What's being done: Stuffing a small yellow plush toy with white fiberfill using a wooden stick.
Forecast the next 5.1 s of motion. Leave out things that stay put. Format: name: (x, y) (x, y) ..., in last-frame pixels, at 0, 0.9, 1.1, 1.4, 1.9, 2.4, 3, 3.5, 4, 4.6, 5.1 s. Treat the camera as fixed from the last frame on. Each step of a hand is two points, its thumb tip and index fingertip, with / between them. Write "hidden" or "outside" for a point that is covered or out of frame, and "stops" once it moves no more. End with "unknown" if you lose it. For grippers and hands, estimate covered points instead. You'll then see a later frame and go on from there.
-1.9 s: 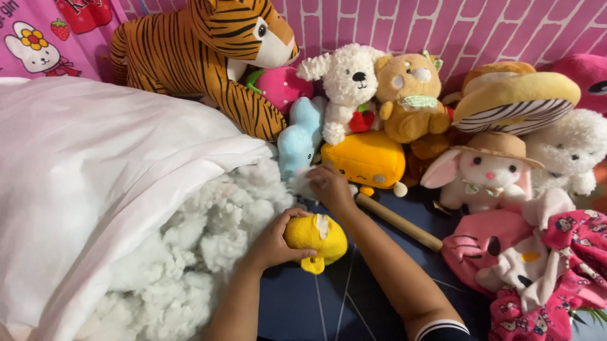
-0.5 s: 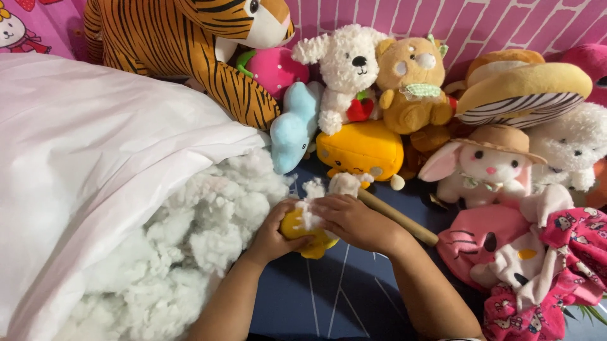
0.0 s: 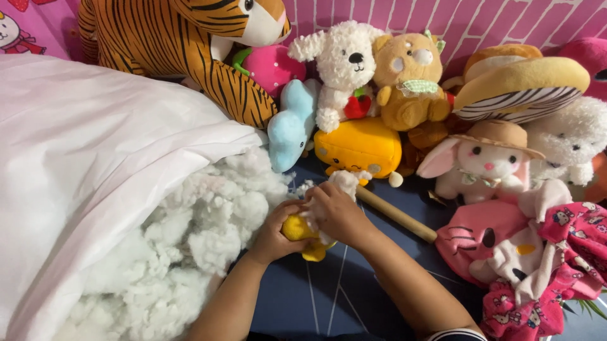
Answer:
small yellow plush toy: (305, 234) (308, 237) (311, 234) (312, 234) (318, 242) (323, 244) (318, 253) (314, 255) (311, 254) (322, 250) (326, 253)
wooden stick: (396, 213) (396, 213) (396, 213) (410, 204) (399, 206) (356, 208) (347, 213) (338, 216) (336, 221) (380, 220) (368, 221)
clump of white fiberfill: (311, 210) (320, 221) (319, 213) (319, 213) (329, 223) (325, 235) (324, 252) (325, 252) (319, 251) (320, 238) (318, 230)
left hand: (317, 242)/(304, 209) (320, 246)/(309, 223) (314, 242)/(306, 217) (312, 242)/(304, 214) (324, 249)/(318, 219) (321, 255)/(318, 217) (323, 268)/(318, 217) (321, 256)/(321, 225) (323, 247)/(315, 221) (324, 244)/(319, 220) (318, 239)/(320, 219)
right hand: (318, 224)/(308, 199) (323, 231)/(315, 203) (361, 206)/(373, 182) (392, 201)/(392, 198) (387, 191)/(398, 210) (334, 203)/(347, 218) (323, 207)/(340, 220) (314, 216)/(327, 228) (314, 224)/(317, 223) (357, 218)/(367, 231) (346, 220)/(363, 233)

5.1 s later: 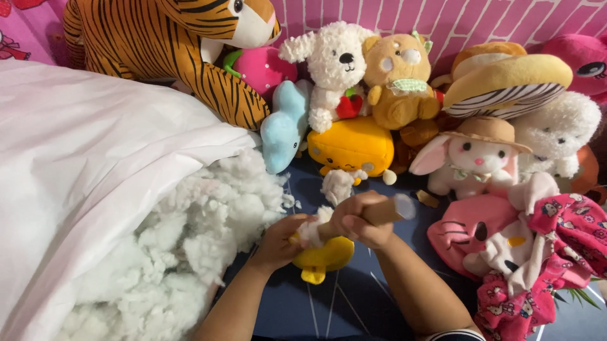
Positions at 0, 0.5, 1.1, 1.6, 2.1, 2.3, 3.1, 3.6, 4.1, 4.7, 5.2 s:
wooden stick: (362, 219) (338, 226) (339, 222) (357, 230) (381, 244) (346, 242) (336, 218) (360, 216) (352, 217) (383, 221) (356, 213)
clump of white fiberfill: (313, 230) (310, 243) (314, 239) (323, 232) (330, 227) hidden hidden hidden hidden hidden hidden
left hand: (313, 239)/(314, 219) (330, 258)/(321, 229) (325, 279)/(320, 229) (326, 264)/(323, 225) (329, 263)/(323, 225) (327, 261)/(321, 226) (326, 267)/(326, 227) (330, 270)/(323, 214) (328, 266)/(326, 222) (329, 265)/(326, 219) (328, 261)/(319, 225)
right hand: (341, 219)/(358, 231) (314, 228)/(324, 234) (313, 223)/(327, 231) (326, 226)/(331, 235) (359, 241)/(372, 251) (317, 239)/(336, 249) (314, 212)/(328, 219) (334, 210)/(353, 223) (330, 211)/(342, 221) (357, 216)/(372, 229) (334, 208)/(345, 221)

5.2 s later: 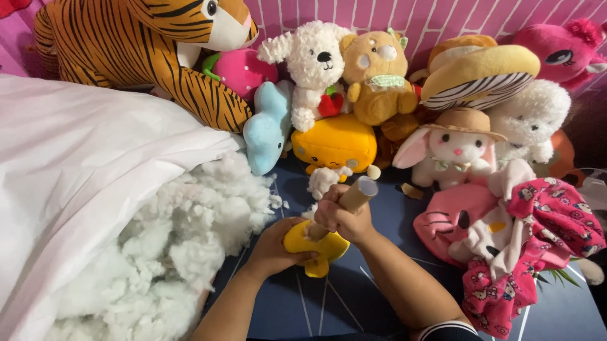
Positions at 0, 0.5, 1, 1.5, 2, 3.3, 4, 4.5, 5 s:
wooden stick: (340, 208) (341, 211) (337, 214) (352, 209) (393, 176) (362, 188) (398, 200) (326, 216) (336, 206)
right hand: (320, 205)/(332, 218) (319, 211)/(332, 223) (313, 214)/(319, 220) (332, 206)/(343, 220) (397, 150)/(398, 171) (359, 164)/(366, 181) (393, 186)/(398, 205) (307, 217)/(311, 216) (317, 209)/(326, 210)

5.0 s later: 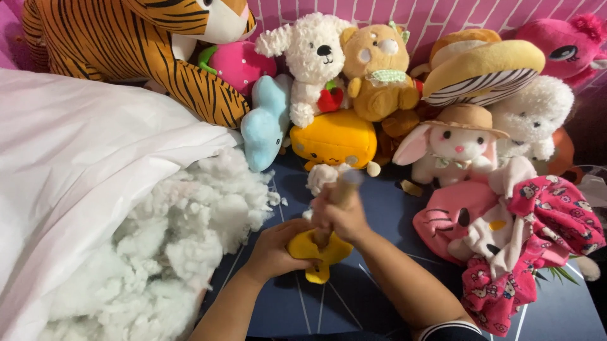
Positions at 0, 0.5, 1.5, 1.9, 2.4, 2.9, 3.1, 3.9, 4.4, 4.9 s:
small yellow plush toy: (320, 250) (318, 253) (316, 246) (315, 249) (317, 247) (317, 244) (318, 248) (307, 234) (306, 236) (303, 242)
wooden stick: (336, 206) (326, 208) (338, 206) (324, 212) (341, 204) (351, 202) (339, 206) (385, 196) (388, 207) (388, 207)
left hand: (319, 262)/(314, 227) (319, 264)/(315, 229) (314, 256)/(305, 220) (315, 260)/(310, 226) (313, 261)/(308, 221) (317, 257)/(310, 217) (317, 259)/(311, 223) (309, 251)/(299, 211) (307, 249)/(301, 216) (308, 252)/(300, 237)
right hand: (316, 208)/(325, 209) (307, 205)/(314, 208) (314, 205)/(325, 209) (301, 207)/(314, 214) (319, 202)/(337, 208) (335, 192)/(345, 205) (318, 206)/(325, 209) (368, 205)/(361, 195) (318, 252)/(310, 230) (316, 259)/(322, 235)

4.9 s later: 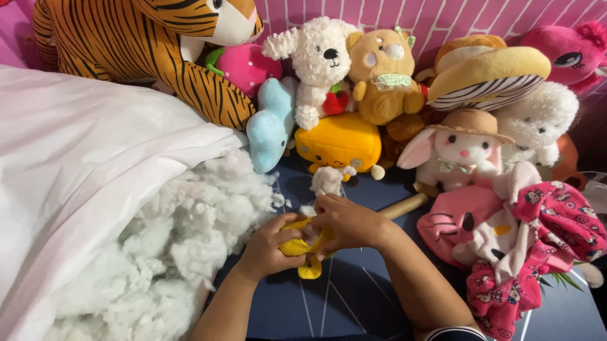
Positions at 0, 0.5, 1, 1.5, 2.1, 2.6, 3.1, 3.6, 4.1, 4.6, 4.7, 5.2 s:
small yellow plush toy: (305, 243) (312, 243) (313, 232) (310, 228) (313, 225) (307, 236) (310, 246) (314, 247) (302, 239) (310, 245) (306, 240) (308, 239)
left hand: (311, 254)/(303, 239) (314, 255)/(309, 238) (318, 260)/(303, 208) (304, 228)/(289, 204) (298, 237)/(278, 193) (304, 239)/(297, 204) (307, 249)/(304, 208) (312, 255)/(308, 213) (298, 246)/(288, 199) (304, 255)/(297, 205) (297, 246)/(285, 199) (305, 238)/(294, 197)
right hand: (319, 260)/(324, 237) (310, 252)/(308, 218) (318, 253)/(322, 227) (321, 240)/(328, 217) (331, 233)/(345, 209) (333, 227)/(322, 238) (321, 236)/(327, 216) (329, 227)/(338, 224) (323, 231)/(331, 217) (325, 232)/(329, 217) (331, 228)/(329, 215) (326, 229)/(334, 220)

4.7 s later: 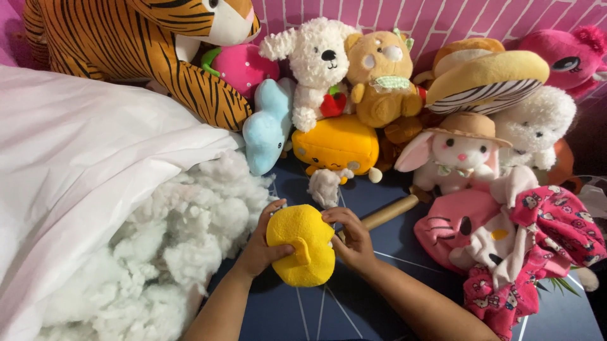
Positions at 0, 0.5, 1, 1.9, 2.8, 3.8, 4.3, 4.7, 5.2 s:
small yellow plush toy: (301, 244) (303, 243) (302, 244) (294, 234) (283, 225) (286, 223) (305, 226) (313, 239) (316, 236)
left hand: (292, 251)/(280, 202) (300, 243)/(289, 201) (299, 250)/(287, 202) (292, 242)/(275, 195) (273, 221)/(256, 188) (275, 222)/(260, 188) (298, 229)/(281, 195) (312, 248)/(293, 200) (309, 243)/(295, 201)
right hand: (326, 233)/(324, 220) (321, 233)/(329, 224) (318, 241)/(328, 228) (321, 232)/(325, 216) (328, 220)/(331, 206) (336, 213)/(336, 205) (322, 219)/(321, 201) (323, 217)/(318, 194) (336, 218)/(335, 190)

